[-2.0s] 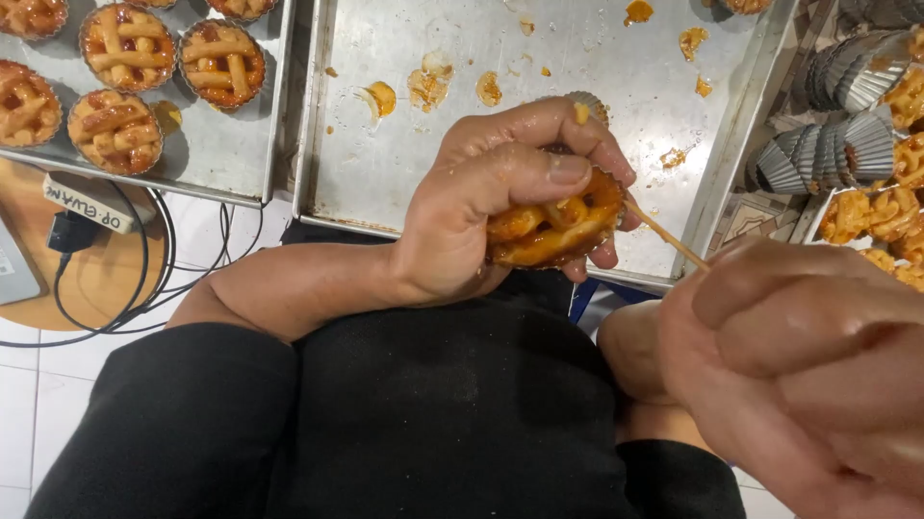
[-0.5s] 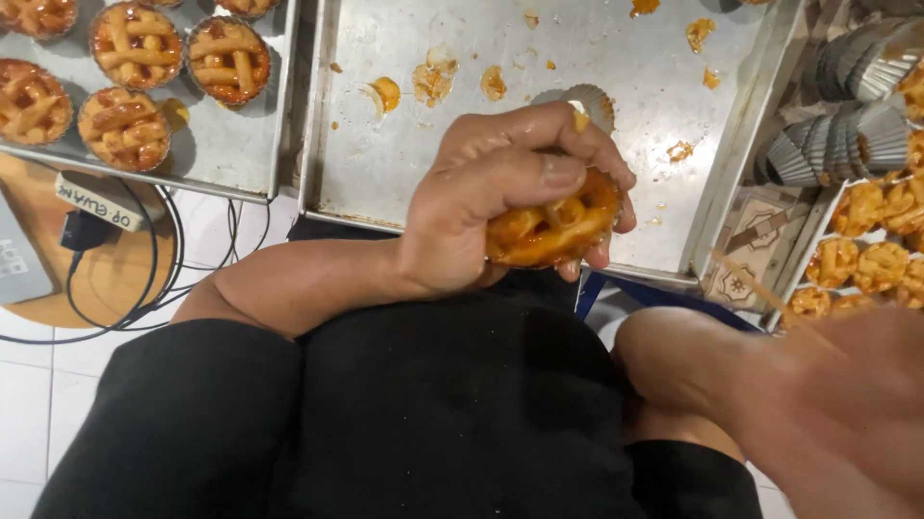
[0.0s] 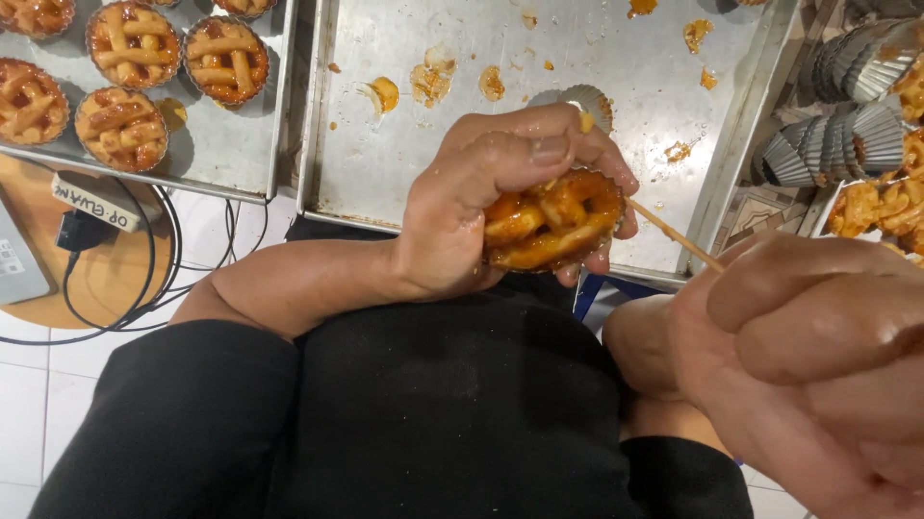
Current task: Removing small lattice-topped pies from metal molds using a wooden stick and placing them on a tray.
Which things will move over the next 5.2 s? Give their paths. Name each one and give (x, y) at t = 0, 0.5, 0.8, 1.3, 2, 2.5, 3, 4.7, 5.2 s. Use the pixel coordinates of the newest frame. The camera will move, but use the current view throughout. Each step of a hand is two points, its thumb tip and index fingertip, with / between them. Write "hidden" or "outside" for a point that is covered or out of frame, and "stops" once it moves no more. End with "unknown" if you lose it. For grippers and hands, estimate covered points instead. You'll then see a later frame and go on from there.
small lattice-topped pie: (554, 221) (560, 239) (557, 231) (571, 241) (559, 236) (561, 249) (562, 248) (569, 246) (570, 256)
fluted metal pie mold: (557, 212) (563, 223) (560, 218) (574, 229) (560, 225) (566, 227) (565, 232) (570, 235) (571, 243)
thin wooden stick: (679, 238) (662, 235) (648, 214) (658, 239) (696, 247) (704, 280) (674, 258) (680, 245) (698, 271)
left hand: (558, 164)/(621, 188) (558, 196)/(621, 187) (556, 184)/(617, 182) (576, 180)/(627, 192) (567, 179)/(627, 200) (566, 205)/(633, 211) (577, 199)/(636, 205) (590, 184)/(632, 213) (591, 196)/(636, 226)
right hand: (805, 400)/(830, 374) (738, 426)/(743, 410) (680, 361)/(752, 381) (714, 379)/(685, 361) (764, 340)/(772, 337) (830, 405)/(800, 406) (706, 379)/(741, 427) (744, 397)/(835, 415) (844, 455)/(810, 419)

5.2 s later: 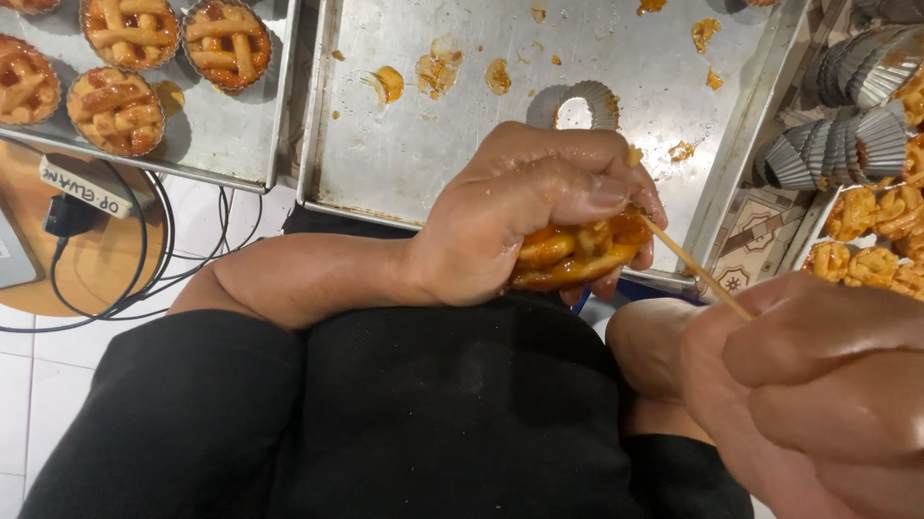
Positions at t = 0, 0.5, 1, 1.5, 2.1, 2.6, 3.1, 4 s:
fluted metal pie mold: (582, 238) (582, 245) (580, 225) (572, 202) (573, 207) (581, 225) (577, 201) (579, 204)
thin wooden stick: (697, 270) (673, 240) (655, 213) (703, 256) (680, 251) (655, 238) (679, 253) (635, 211)
left hand: (605, 191)/(647, 223) (613, 206)/(650, 225) (608, 176)/(645, 211) (624, 180)/(635, 222) (617, 176)/(636, 226) (618, 166)/(650, 236) (608, 125)/(640, 214) (617, 135)/(630, 224)
right hand: (837, 453)/(802, 418) (753, 368)/(720, 319) (765, 356)/(826, 365) (784, 425)/(761, 400) (728, 397)/(819, 413) (749, 389)/(774, 422) (724, 388)/(791, 428) (819, 340)/(873, 314)

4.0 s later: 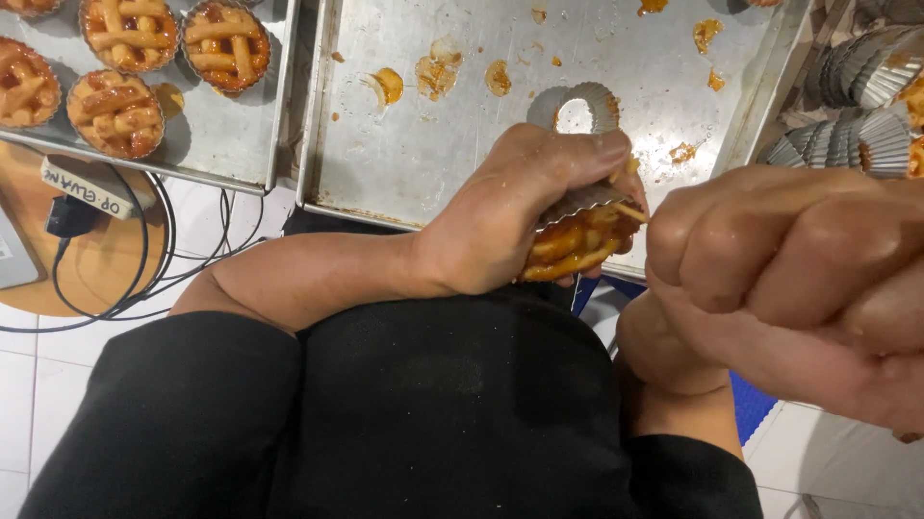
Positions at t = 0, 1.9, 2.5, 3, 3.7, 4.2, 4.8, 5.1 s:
small lattice-topped pie: (580, 242) (565, 248) (565, 259) (566, 253) (567, 239) (557, 248) (569, 265) (571, 266)
fluted metal pie mold: (577, 208) (567, 233) (568, 246) (569, 238) (575, 223) (565, 231) (593, 215) (585, 210)
thin wooden stick: (634, 215) (686, 267) (648, 231) (661, 232) (669, 242) (689, 278) (686, 286) (684, 288)
left hand: (615, 138)/(629, 228) (586, 189)/(620, 220) (604, 198)/(643, 233) (601, 185)/(652, 231) (585, 175)/(621, 174) (569, 182)/(639, 209) (575, 219)/(641, 217) (577, 219)/(641, 215)
right hand: (819, 348)/(874, 321) (813, 438)/(793, 403) (786, 382)/(771, 387) (843, 355)/(852, 327) (840, 433)/(813, 389) (828, 425)/(798, 404) (812, 373)/(813, 383) (819, 422)/(807, 428)

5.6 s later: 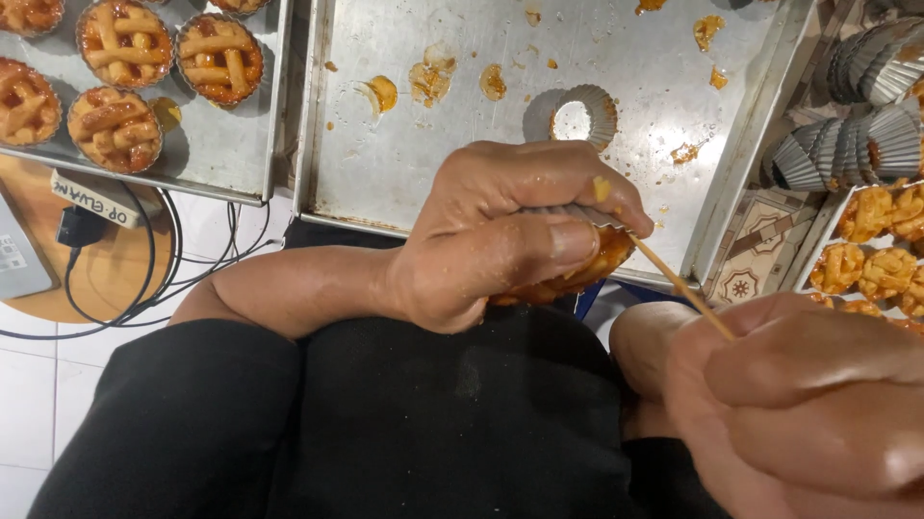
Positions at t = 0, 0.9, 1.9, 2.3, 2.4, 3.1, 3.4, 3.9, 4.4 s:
small lattice-topped pie: (575, 274) (573, 255) (567, 256) (542, 194) (532, 171) (683, 130) (706, 157) (706, 189) (773, 254)
fluted metal pie mold: (577, 218) (590, 224) (577, 221) (548, 172) (540, 151) (679, 90) (733, 95) (667, 131) (775, 232)
thin wooden stick: (683, 287) (671, 235) (669, 242) (789, 166) (785, 165) (759, 156) stops
left hand: (585, 228)/(644, 226) (582, 196)/(648, 206) (590, 189)/(647, 224) (549, 126)/(615, 144) (533, 97)/(598, 111) (734, 114)/(729, 54) (780, 73)/(726, 82) (788, 38)/(690, 118) (758, 297)/(822, 168)
right hand: (819, 441)/(795, 438) outside/(853, 363) outside/(869, 382) (917, 249)/(891, 136) (808, 77)/(775, 82) (716, 143)/(657, 126) (743, 152)/(663, 114) (761, 169)/(657, 179) (765, 317)/(788, 168)

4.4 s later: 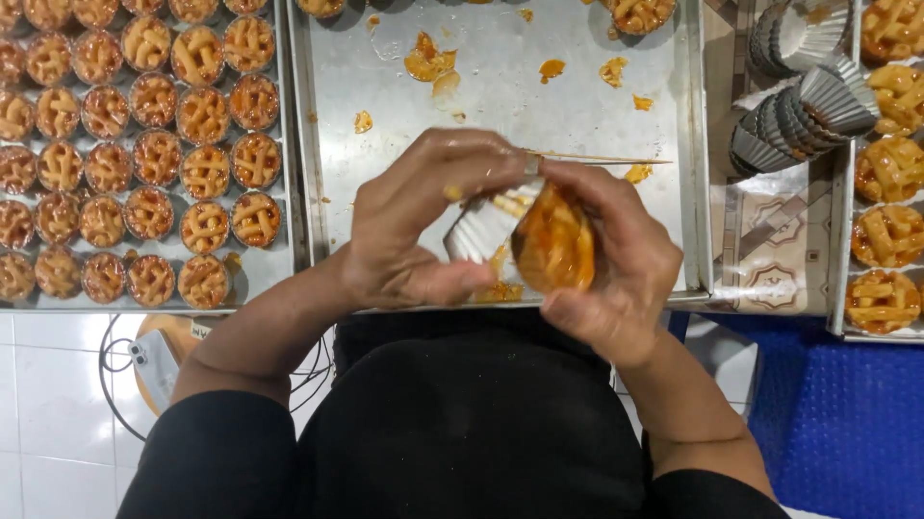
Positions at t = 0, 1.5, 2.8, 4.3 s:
small lattice-topped pie: (554, 239) (425, 208) (382, 230) (311, 247)
fluted metal pie mold: (491, 223) (421, 191) (382, 214) (313, 240)
thin wooden stick: (595, 159) (555, 156) (555, 95) (538, 272)
left hand: (496, 276)/(513, 168) (375, 168)/(452, 150) (330, 171)/(410, 182) (289, 215)/(325, 241)
right hand: (550, 293)/(554, 170) (578, 144)/(567, 132) (580, 120)/(583, 112) (543, 366)/(566, 294)

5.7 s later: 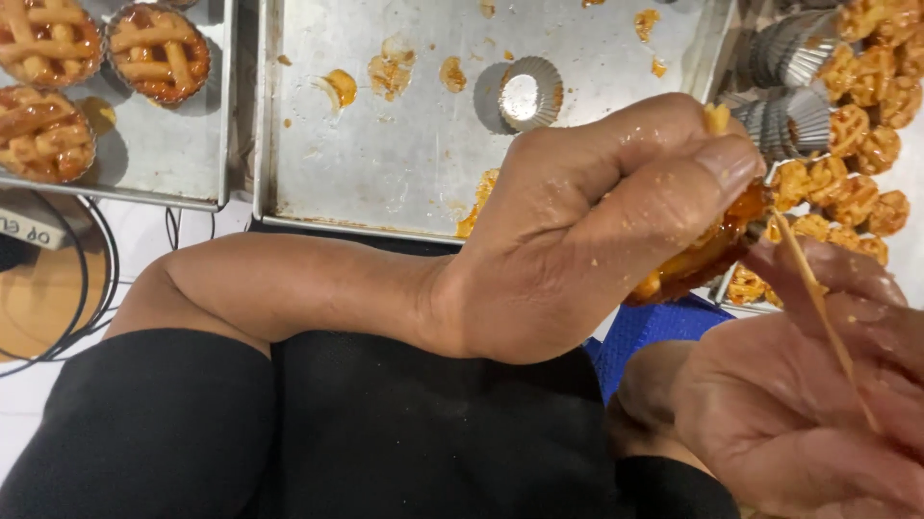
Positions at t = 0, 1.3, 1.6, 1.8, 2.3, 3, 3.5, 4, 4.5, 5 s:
small lattice-topped pie: (702, 245) (762, 299) (756, 305) (742, 308) (735, 302) (753, 299) (729, 307) (739, 302) (736, 287) (701, 283)
fluted metal pie mold: (710, 248) (778, 298) (778, 289) (769, 288) (770, 276) (778, 278) (762, 287) (767, 280) (766, 261) (704, 254)
thin wooden stick: (823, 314) (901, 418) (881, 416) (880, 392) (860, 365) (844, 349) (853, 371) (840, 344) (833, 313) (825, 344)
left hand: (710, 176)/(641, 223) (759, 250)/(810, 228) (755, 263)/(815, 239) (753, 245)/(821, 243) (754, 232)/(809, 240) (762, 242)/(824, 243) (761, 240)/(812, 254) (758, 239)/(804, 221) (763, 224)/(807, 228) (784, 313)/(831, 262)
right hand: (901, 484)/(825, 309) outside/(893, 411) outside/(859, 369) outside/(870, 377) outside/(911, 409) outside/(882, 389) outside/(893, 397) outside/(867, 381) outside/(869, 328) outside/(846, 393)

